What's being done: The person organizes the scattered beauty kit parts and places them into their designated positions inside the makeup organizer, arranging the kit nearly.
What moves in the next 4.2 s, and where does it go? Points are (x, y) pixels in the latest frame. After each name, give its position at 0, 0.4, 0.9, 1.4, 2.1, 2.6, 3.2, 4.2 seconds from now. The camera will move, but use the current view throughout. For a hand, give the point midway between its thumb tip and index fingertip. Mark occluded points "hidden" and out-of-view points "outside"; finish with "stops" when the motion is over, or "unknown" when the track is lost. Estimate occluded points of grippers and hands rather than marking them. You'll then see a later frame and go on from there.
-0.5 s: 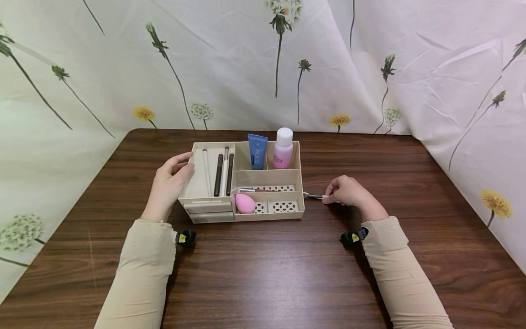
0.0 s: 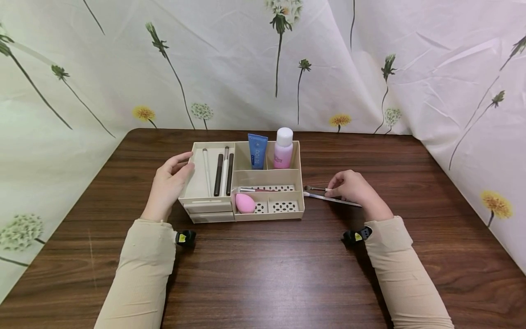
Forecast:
beige makeup brush with brown bristles: (332, 191) (333, 187) (330, 184) (326, 177) (316, 169) (299, 161) (273, 165) (237, 165)
right hand: (317, 193) (316, 187) (312, 179) (311, 169) (301, 165) (284, 158) (258, 150) (222, 150)

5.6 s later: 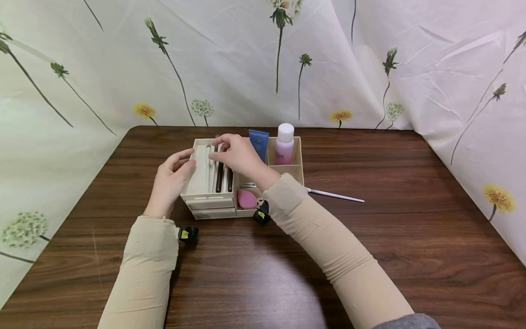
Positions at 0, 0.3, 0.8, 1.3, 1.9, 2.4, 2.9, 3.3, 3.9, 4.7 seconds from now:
right hand: (200, 149) (201, 149) (201, 147) (211, 147) (231, 153) (259, 154) (276, 155) (290, 155) (302, 157) (312, 165)

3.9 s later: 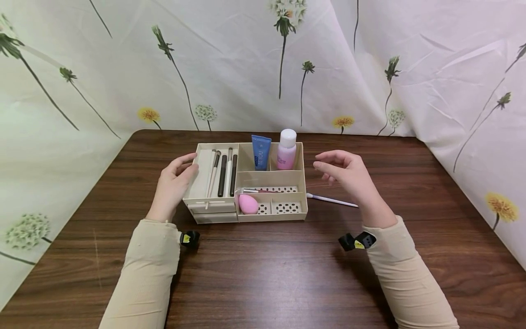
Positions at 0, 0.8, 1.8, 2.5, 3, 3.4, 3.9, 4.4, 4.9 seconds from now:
right hand: (304, 162) (314, 170) (316, 186) (319, 194) (320, 197) stops

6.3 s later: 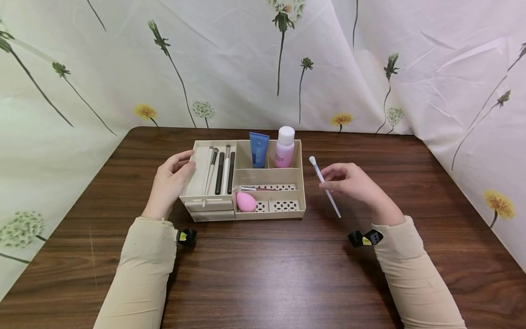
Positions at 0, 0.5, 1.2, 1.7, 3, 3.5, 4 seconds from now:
lavender-white makeup brush: (325, 186) (320, 191) (300, 194) (283, 192) (237, 172) (218, 166) (205, 165)
right hand: (310, 183) (304, 186) (285, 186) (267, 181) (226, 157) (208, 152) (195, 150)

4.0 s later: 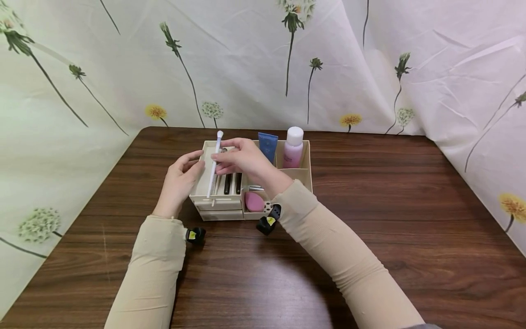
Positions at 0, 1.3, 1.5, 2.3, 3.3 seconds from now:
lavender-white makeup brush: (215, 164) (205, 167) stops
left hand: (193, 155) (194, 154) (194, 154) (193, 154) (193, 130)
right hand: (205, 150) (200, 151) (199, 152) (202, 145) (293, 116)

